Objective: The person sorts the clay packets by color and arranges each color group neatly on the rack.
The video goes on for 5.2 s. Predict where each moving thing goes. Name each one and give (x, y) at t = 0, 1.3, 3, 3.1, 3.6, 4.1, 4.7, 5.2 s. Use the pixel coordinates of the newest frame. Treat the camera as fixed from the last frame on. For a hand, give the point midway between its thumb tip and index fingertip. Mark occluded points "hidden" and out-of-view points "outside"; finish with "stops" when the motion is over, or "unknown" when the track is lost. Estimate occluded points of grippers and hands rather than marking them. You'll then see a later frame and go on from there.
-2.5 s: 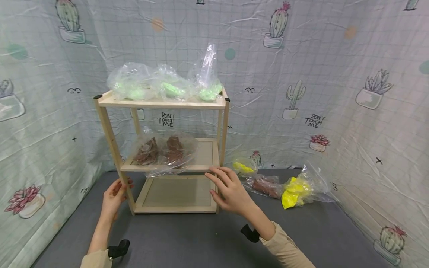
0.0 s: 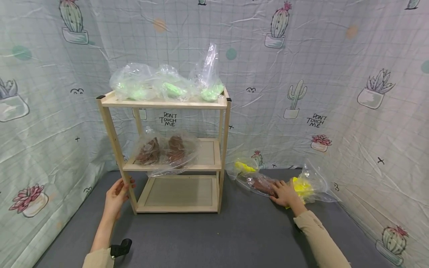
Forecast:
brown clay in clear bag: (263, 185) (262, 197) (273, 193) (273, 193) (275, 190) (271, 184) (251, 180) (222, 180)
right hand: (269, 191) (266, 205) (274, 198) (275, 198) (276, 199) (275, 201) (251, 195) (220, 196)

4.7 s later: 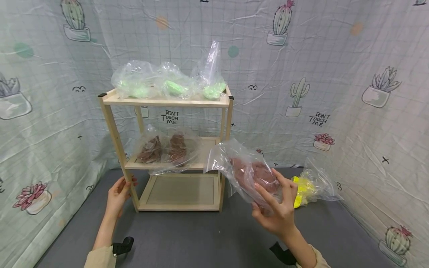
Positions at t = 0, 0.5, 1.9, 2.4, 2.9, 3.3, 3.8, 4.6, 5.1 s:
brown clay in clear bag: (254, 179) (226, 180) (209, 148) (209, 150) stops
right hand: (254, 195) (222, 195) (194, 149) (196, 156) (196, 158) (198, 161) (201, 167) (240, 186) (257, 186)

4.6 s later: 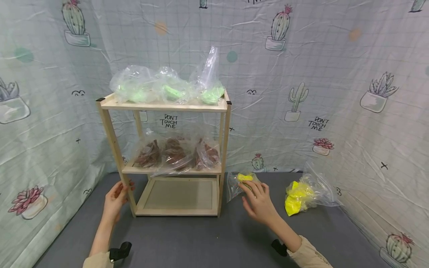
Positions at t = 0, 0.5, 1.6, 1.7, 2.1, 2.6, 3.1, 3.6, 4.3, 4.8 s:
yellow clay in clear bag: (246, 179) (246, 179) (246, 182) (246, 182) (246, 183) (248, 185) (251, 188) (255, 197) (248, 205) (220, 207)
right hand: (239, 191) (256, 190) (248, 182) (247, 185) (245, 189) (250, 191) (255, 194) (261, 203) (258, 214) (231, 217)

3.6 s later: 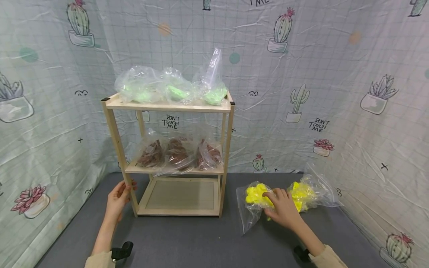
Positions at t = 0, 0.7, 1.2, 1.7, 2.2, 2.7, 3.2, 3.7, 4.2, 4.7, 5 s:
yellow clay in clear bag: (258, 196) (253, 203) (227, 205) (200, 201) (191, 195) (189, 197) (189, 198) (183, 195) (171, 191) (164, 189) (163, 189)
right hand: (262, 203) (260, 213) (234, 216) (201, 208) (191, 198) (187, 209) (189, 215) (179, 215) (164, 211) (158, 206) (159, 205)

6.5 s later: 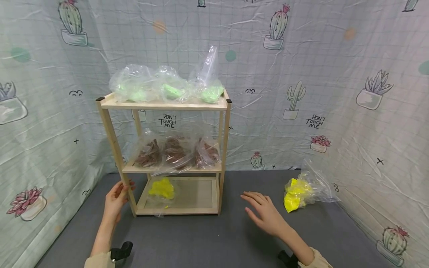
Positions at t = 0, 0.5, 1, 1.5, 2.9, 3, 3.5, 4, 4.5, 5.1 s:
larger yellow clay in clear bag: (295, 194) (295, 194) (295, 194) (294, 195) (290, 191) (289, 191) (287, 191) (276, 194) (257, 201) (237, 209)
right hand: (241, 204) (279, 197) (301, 181) (296, 187) (279, 200) (279, 200) (276, 201) (266, 208) (249, 220) (229, 232)

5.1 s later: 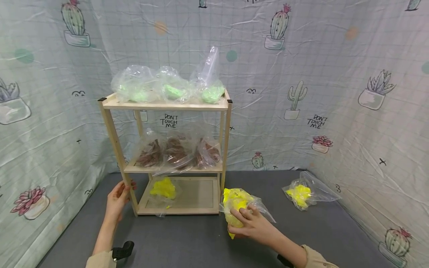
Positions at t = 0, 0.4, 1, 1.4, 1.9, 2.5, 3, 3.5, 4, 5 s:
larger yellow clay in clear bag: (237, 209) (230, 213) (204, 209) (190, 196) (188, 188) (185, 188) (185, 192) stops
right hand: (230, 232) (222, 236) (198, 231) (184, 217) (180, 202) (178, 203) (176, 205) (176, 200) (179, 200) (239, 209)

